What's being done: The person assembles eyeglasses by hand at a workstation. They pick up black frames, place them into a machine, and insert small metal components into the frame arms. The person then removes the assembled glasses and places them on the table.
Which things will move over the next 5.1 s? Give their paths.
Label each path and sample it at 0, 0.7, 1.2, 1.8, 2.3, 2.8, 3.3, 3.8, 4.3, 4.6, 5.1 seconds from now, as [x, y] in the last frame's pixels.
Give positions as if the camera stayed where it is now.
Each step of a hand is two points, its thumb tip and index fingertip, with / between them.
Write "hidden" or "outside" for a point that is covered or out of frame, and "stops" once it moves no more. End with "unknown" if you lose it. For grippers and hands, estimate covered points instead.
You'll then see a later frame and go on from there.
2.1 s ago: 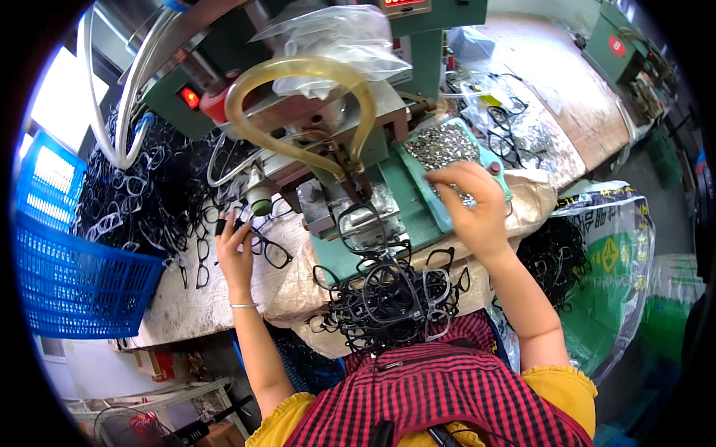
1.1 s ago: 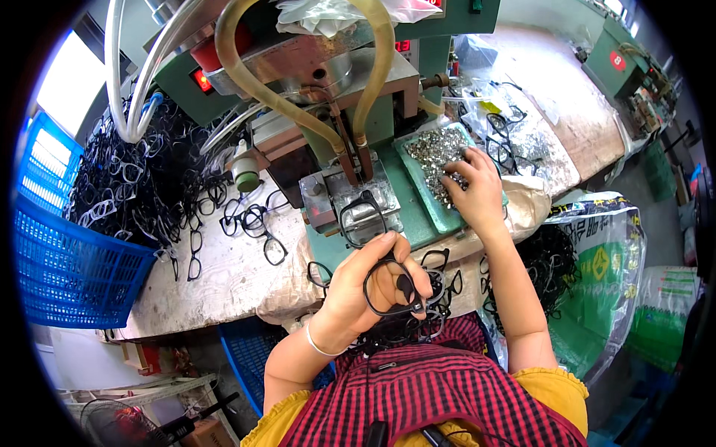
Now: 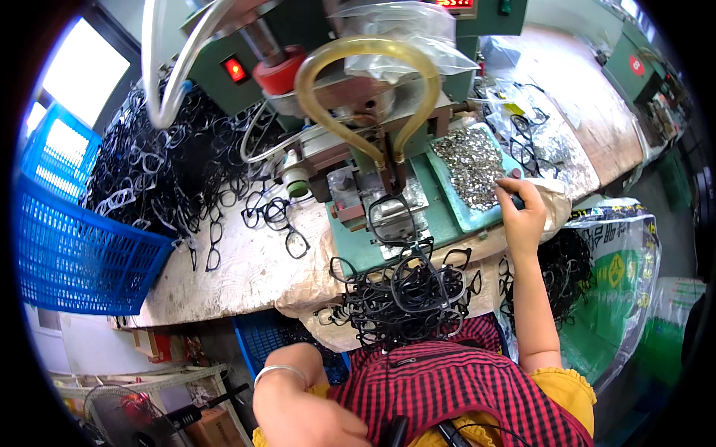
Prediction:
black eyeglass frame: [265, 216] [262, 212] [412, 249] [407, 250] [407, 250] [407, 250] hidden hidden hidden hidden hidden
black eyeglass frame: hidden hidden [265, 211] [265, 211] [265, 211] [275, 212] [414, 254] [405, 252] stops
left hand: outside [255, 223]/[254, 210] [409, 263]/[427, 252] [233, 247]/[229, 239] [248, 231]/[244, 230] [266, 218]/[270, 218] [398, 279]/[407, 267] [388, 277]/[394, 258] [257, 231]/[260, 209] [250, 216]/[250, 208] [247, 222]/[247, 235]
right hand: [499, 191]/[500, 182] [398, 185]/[410, 144] [474, 176]/[478, 166] [497, 172]/[497, 166] [511, 198]/[512, 191] [408, 184]/[418, 155] [442, 183]/[440, 159] [484, 168]/[485, 164] [478, 157]/[479, 152] [487, 177]/[488, 170] [413, 180]/[422, 148]

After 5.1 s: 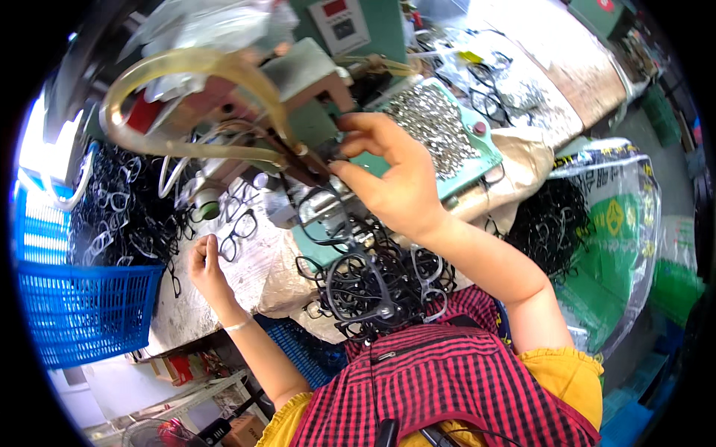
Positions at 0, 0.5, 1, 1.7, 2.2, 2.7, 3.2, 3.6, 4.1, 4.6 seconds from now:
clear eyeglass frame: hidden [235, 257] [351, 262] [345, 265] [345, 265] [345, 265] [345, 265] hidden hidden hidden
black eyeglass frame: [237, 236] [237, 236] [237, 236] [237, 236] [237, 236] [197, 263] [143, 268] [333, 267] [338, 265] [342, 280]
bunch of eyeglass frames: [378, 282] [378, 282] [378, 282] [378, 282] [378, 282] [378, 282] [378, 282] [378, 282] [378, 282] [437, 247]
left hand: [213, 239]/[217, 252] [226, 247]/[222, 237] [356, 256]/[359, 245] [221, 235]/[215, 226] [223, 241]/[220, 232] [183, 256]/[202, 246] [131, 243]/[154, 221] [339, 239]/[363, 256] [322, 251]/[350, 267] [457, 285]/[453, 266]
right hand: [342, 167]/[344, 127] [345, 195]/[339, 138] [419, 116]/[429, 105] [360, 108]/[382, 96] [413, 129]/[412, 124] [373, 154]/[374, 136] [318, 180]/[332, 137] [379, 170]/[364, 120] [426, 133]/[428, 125] [433, 116]/[431, 108]

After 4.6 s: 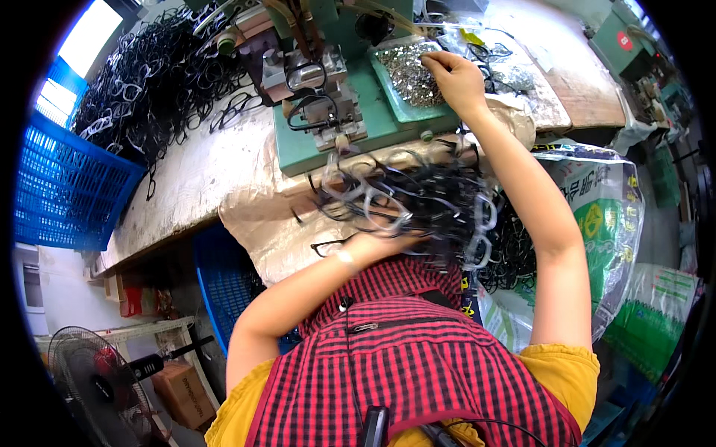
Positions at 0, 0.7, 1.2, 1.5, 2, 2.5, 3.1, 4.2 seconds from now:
black eyeglass frame: hidden hidden [225, 128] [191, 99] [207, 56] [314, 99] stops
black eyeglass frame: hidden hidden hidden hidden hidden [211, 87] [211, 87] [238, 159]
left hand: [420, 241]/[420, 223] [240, 128]/[241, 125] [221, 119]/[221, 125] [178, 104]/[191, 97] [218, 69]/[222, 59] [325, 125]/[327, 107] [170, 284]/[147, 219] [246, 154]/[226, 149]
right hand: [424, 62]/[425, 59] [390, 70]/[389, 64] [359, 60]/[357, 53] [326, 65]/[331, 54] [335, 84]/[345, 47] [425, 74]/[429, 73] [462, 71]/[460, 68] [333, 61]/[343, 43]

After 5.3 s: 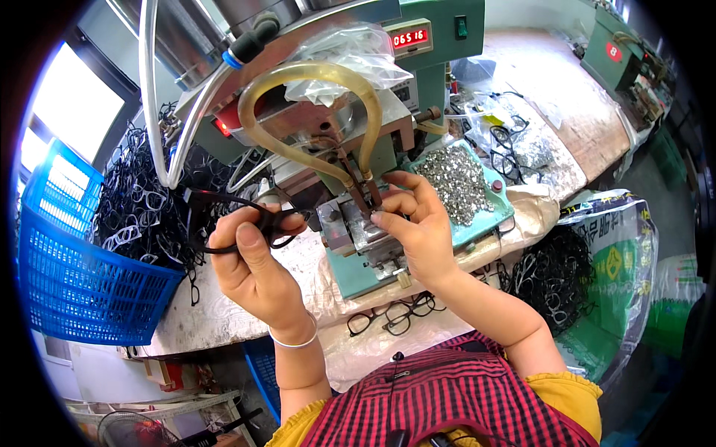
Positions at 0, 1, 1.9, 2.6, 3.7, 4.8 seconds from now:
black eyeglass frame: [246, 221] [368, 271] [392, 268] [392, 268] hidden hidden
clear eyeglass frame: hidden hidden hidden [266, 258] [425, 251] [409, 260]
black eyeglass frame: hidden hidden hidden hidden [225, 264] [255, 251]
left hand: [238, 226]/[248, 206] [393, 281]/[390, 270] [263, 217]/[248, 210] [265, 263]/[275, 256] [403, 279]/[405, 264] [252, 244]/[247, 249]
right hand: [377, 217]/[387, 179] [440, 192]/[438, 179] [453, 176]/[453, 172] [394, 207]/[399, 186] [469, 183]/[467, 177] [460, 207]/[456, 199]

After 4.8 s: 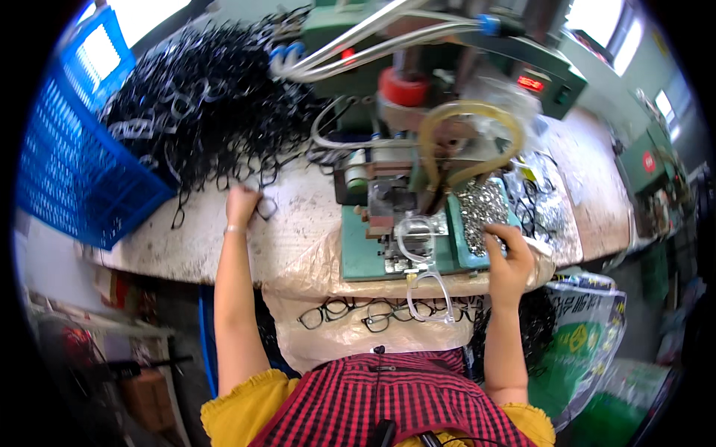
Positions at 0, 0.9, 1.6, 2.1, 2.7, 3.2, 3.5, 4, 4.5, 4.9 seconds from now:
black eyeglass frame: [260, 200] [376, 252] [426, 271] [426, 280] [426, 280] [426, 280] [426, 280] hidden hidden hidden
small bunch of black eyeglass frames: hidden hidden hidden hidden hidden [261, 147] [284, 174] [310, 188] stops
black eyeglass frame: hidden hidden hidden hidden hidden hidden hidden [358, 248] [422, 267] [423, 269]
left hand: [260, 192]/[253, 195] [386, 249]/[397, 235] [416, 283]/[437, 270] [345, 213]/[331, 189] [356, 201]/[324, 180] [276, 137]/[256, 137] [274, 194]/[265, 182] [370, 245]/[381, 246] [428, 263]/[446, 265] [312, 256]/[315, 251]
right hand: [487, 238]/[488, 229] [445, 231]/[457, 198] [474, 214]/[473, 207] [492, 202]/[493, 193] [465, 223]/[466, 213] [432, 210]/[450, 181] [436, 242]/[451, 195] [488, 235]/[494, 233] [469, 223]/[472, 215] [498, 222]/[501, 216]

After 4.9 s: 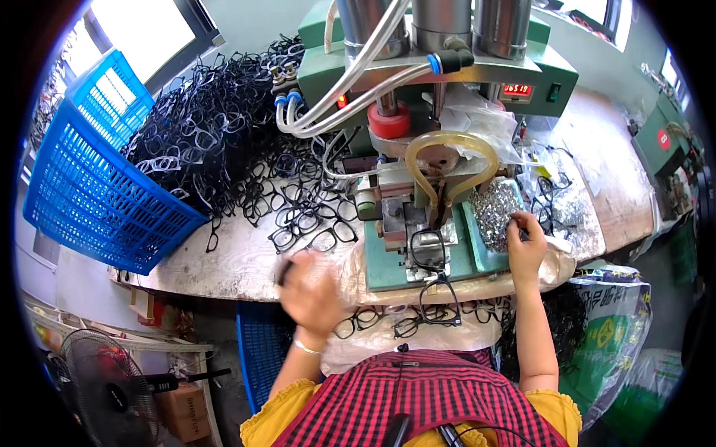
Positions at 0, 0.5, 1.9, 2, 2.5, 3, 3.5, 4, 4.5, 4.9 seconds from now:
black eyeglass frame: hidden [296, 221] [435, 273] [434, 273] [433, 276] [433, 276] [433, 276] [433, 276] hidden hidden
black eyeglass frame: hidden hidden hidden hidden hidden hidden [303, 211] [301, 235] [431, 275] [437, 273]
left hand: [334, 271]/[336, 267] [298, 238]/[297, 233] [434, 262]/[442, 276] [435, 259]/[443, 274] [410, 284]/[417, 290] [327, 217]/[338, 206] [303, 204]/[307, 208] [295, 208]/[323, 202] [439, 261]/[444, 277] [443, 256]/[450, 269]
right hand: [511, 222]/[513, 215] [512, 232]/[513, 226] [498, 221]/[504, 219] [501, 217]/[506, 215] [481, 209]/[482, 205] [492, 214]/[492, 208] [469, 222]/[472, 211] [438, 222]/[450, 192] [494, 228]/[500, 219] [505, 213]/[506, 209]

